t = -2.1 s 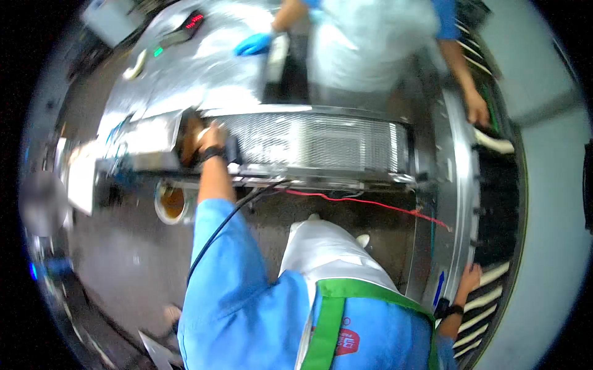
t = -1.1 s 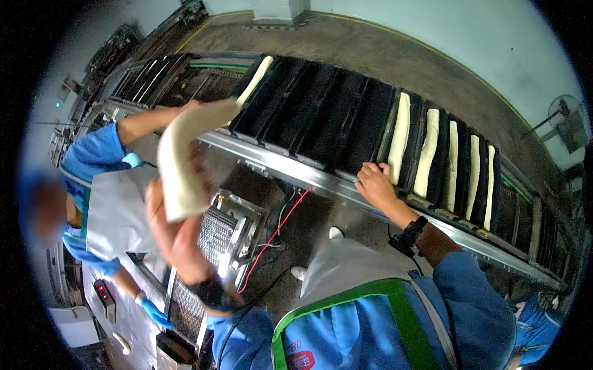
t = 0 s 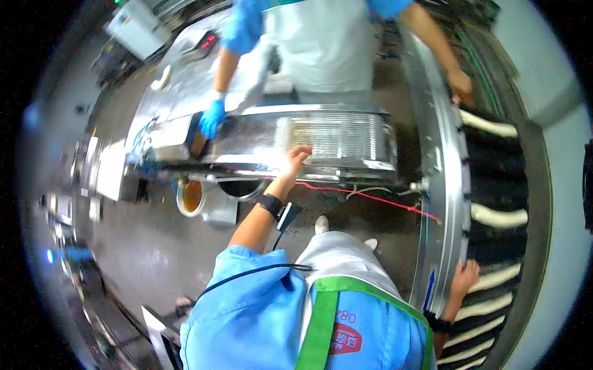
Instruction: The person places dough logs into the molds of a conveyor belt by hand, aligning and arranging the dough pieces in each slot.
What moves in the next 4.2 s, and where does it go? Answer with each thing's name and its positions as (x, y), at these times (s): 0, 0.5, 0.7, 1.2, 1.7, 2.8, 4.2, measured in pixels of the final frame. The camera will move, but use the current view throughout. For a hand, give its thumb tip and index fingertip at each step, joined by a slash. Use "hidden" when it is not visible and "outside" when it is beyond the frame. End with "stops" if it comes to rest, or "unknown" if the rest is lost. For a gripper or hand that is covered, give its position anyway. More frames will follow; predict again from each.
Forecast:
pale dough log: hidden hidden hidden hidden hidden (213, 132) (533, 242)
black five-slot baking mold: (497, 185) (491, 184) (493, 185) (494, 185) (496, 183) (494, 181) (524, 204)
left hand: (306, 155)/(310, 149) (236, 166)/(237, 162) (226, 160)/(228, 159) (217, 148)/(218, 147) (224, 140)/(218, 147) (221, 120)/(206, 139) (523, 234)/(521, 242)

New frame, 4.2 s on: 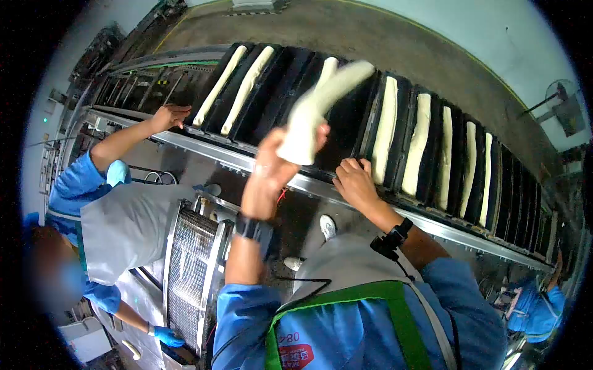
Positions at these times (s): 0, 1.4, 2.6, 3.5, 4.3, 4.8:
pale dough log: (313, 106) (244, 86) stops
pale dough log: hidden hidden hidden (185, 340) outside (263, 347)
black five-slot baking mold: (278, 97) (275, 91) (206, 62) stops
black five-slot baking mold: (444, 157) (444, 157) (431, 159) (377, 135) (337, 98) (337, 98)
black five-slot baking mold: (521, 208) (521, 208) (521, 208) (521, 208) (521, 208) (510, 251)
left hand: (291, 129)/(315, 119) (229, 271)/(225, 265) (204, 329)/(196, 327) (188, 336)/(187, 337) (210, 336)/(196, 324) outside/(269, 361)
right hand: (337, 180)/(341, 173) (332, 182)/(337, 172) (311, 211)/(307, 195) (303, 241)/(303, 234) (368, 238)/(370, 232) (442, 224)/(441, 216)

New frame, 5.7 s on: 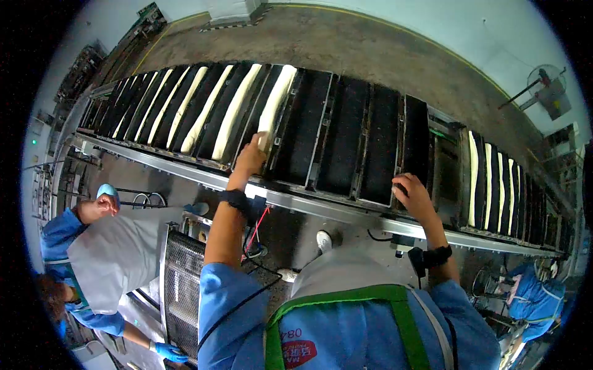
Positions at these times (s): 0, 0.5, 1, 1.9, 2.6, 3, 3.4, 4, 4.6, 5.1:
pale dough log: (275, 102) (214, 94) stops
pale dough log: hidden hidden hidden hidden outside outside outside (193, 207) (314, 108) (314, 108)
black five-slot baking mold: (345, 134) (339, 137) (334, 129) (275, 125) (277, 121) (258, 128) (268, 130) (292, 110) (289, 102) (269, 124)
left hand: (264, 154)/(264, 135) (256, 187)/(252, 176) (254, 317)/(250, 311) (236, 368)/(232, 367) (224, 369)/outside (208, 365)/outside outside (161, 262)/(172, 214) (290, 152)/(290, 140) (232, 317)/(228, 308)
right hand: (394, 190)/(396, 183) (401, 205)/(404, 195) (398, 183)/(398, 176) (349, 171)/(352, 154) (354, 171)/(357, 152) (334, 176)/(335, 158) (339, 181)/(341, 171) (353, 185)/(355, 174) (355, 183)/(356, 172) (346, 178)/(347, 163)

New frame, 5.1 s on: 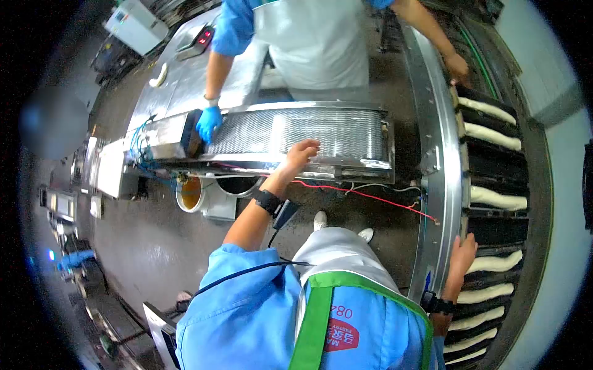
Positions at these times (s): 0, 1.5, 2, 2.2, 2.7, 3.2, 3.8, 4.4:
pale dough log: hidden hidden hidden hidden (212, 127) (223, 126) (478, 82) (516, 209)
black five-slot baking mold: (496, 166) (497, 169) (498, 172) (500, 172) (497, 169) (493, 150) (500, 145) (519, 154)
black five-slot baking mold: (476, 319) (476, 319) (476, 319) (476, 319) (476, 319) (476, 319) (476, 319) (492, 300)
left hand: (314, 151)/(320, 145) (222, 152)/(224, 149) (221, 139)/(217, 140) (220, 137)/(215, 138) (216, 128)/(211, 139) (216, 126)/(221, 124) (378, 39)/(418, 52) (494, 185)/(496, 181)
right hand: (459, 238)/(470, 235) (464, 238)/(473, 237) (462, 242)/(471, 241) (463, 245)/(474, 242) (462, 242)/(471, 238) (462, 220)/(468, 217) (466, 211)/(469, 208) (464, 265)/(471, 259)

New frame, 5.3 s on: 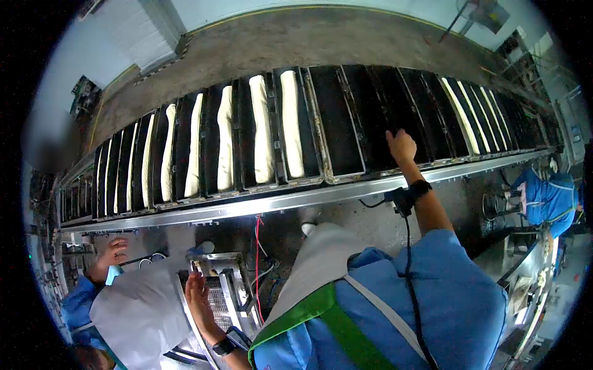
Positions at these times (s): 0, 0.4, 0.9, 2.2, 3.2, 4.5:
pale dough log: hidden hidden hidden outside outside (438, 98)
black five-slot baking mold: (389, 116) (403, 114) (405, 115) (410, 140) (446, 122) (452, 102)
left hand: (193, 284)/(192, 274) (234, 275)/(232, 263) (384, 287)/(373, 278) outside outside (439, 252)/(427, 246)
right hand: (387, 132)/(399, 138) (389, 139)/(401, 142) (388, 143)/(392, 142) (450, 157)/(447, 145) (472, 159)/(471, 152) (479, 149)/(476, 144)

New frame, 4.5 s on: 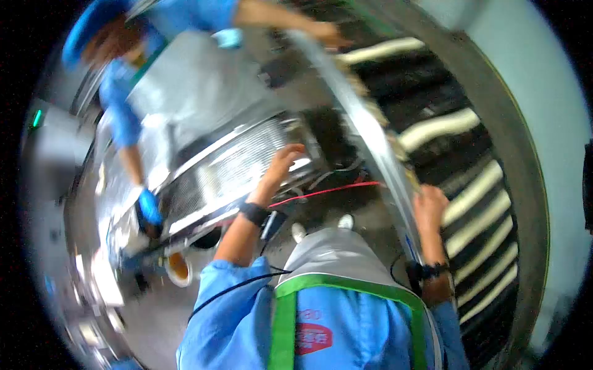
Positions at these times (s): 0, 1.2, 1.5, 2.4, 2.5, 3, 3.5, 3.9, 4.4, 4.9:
pale dough log: hidden hidden hidden hidden hidden (159, 206) (145, 207) (314, 80) (487, 141) (487, 141)
black five-slot baking mold: (422, 97) (412, 95) (416, 99) (421, 99) (422, 98) (419, 98) (409, 89) (426, 86) (451, 82) (451, 82)
black five-slot baking mold: (482, 242) (482, 242) (482, 242) (482, 242) (482, 242) (482, 242) (482, 242) (482, 242) (493, 236) (495, 219)
left hand: (297, 155)/(302, 148) (179, 215)/(180, 214) (168, 214)/(168, 212) (168, 201)/(170, 202) (170, 201)/(172, 203) (163, 193)/(165, 209) (145, 221)/(146, 213) (216, 122)/(251, 87) (416, 127)/(414, 112) (346, 153)/(348, 142)
right hand: (420, 195)/(422, 189) (422, 192)/(428, 189) (427, 193)/(433, 193) (433, 200)/(437, 198) (434, 200)/(438, 198) (431, 196)/(437, 195) (416, 182)/(421, 179) (421, 178)/(426, 174) (423, 176)/(428, 171) (451, 198)/(461, 183)

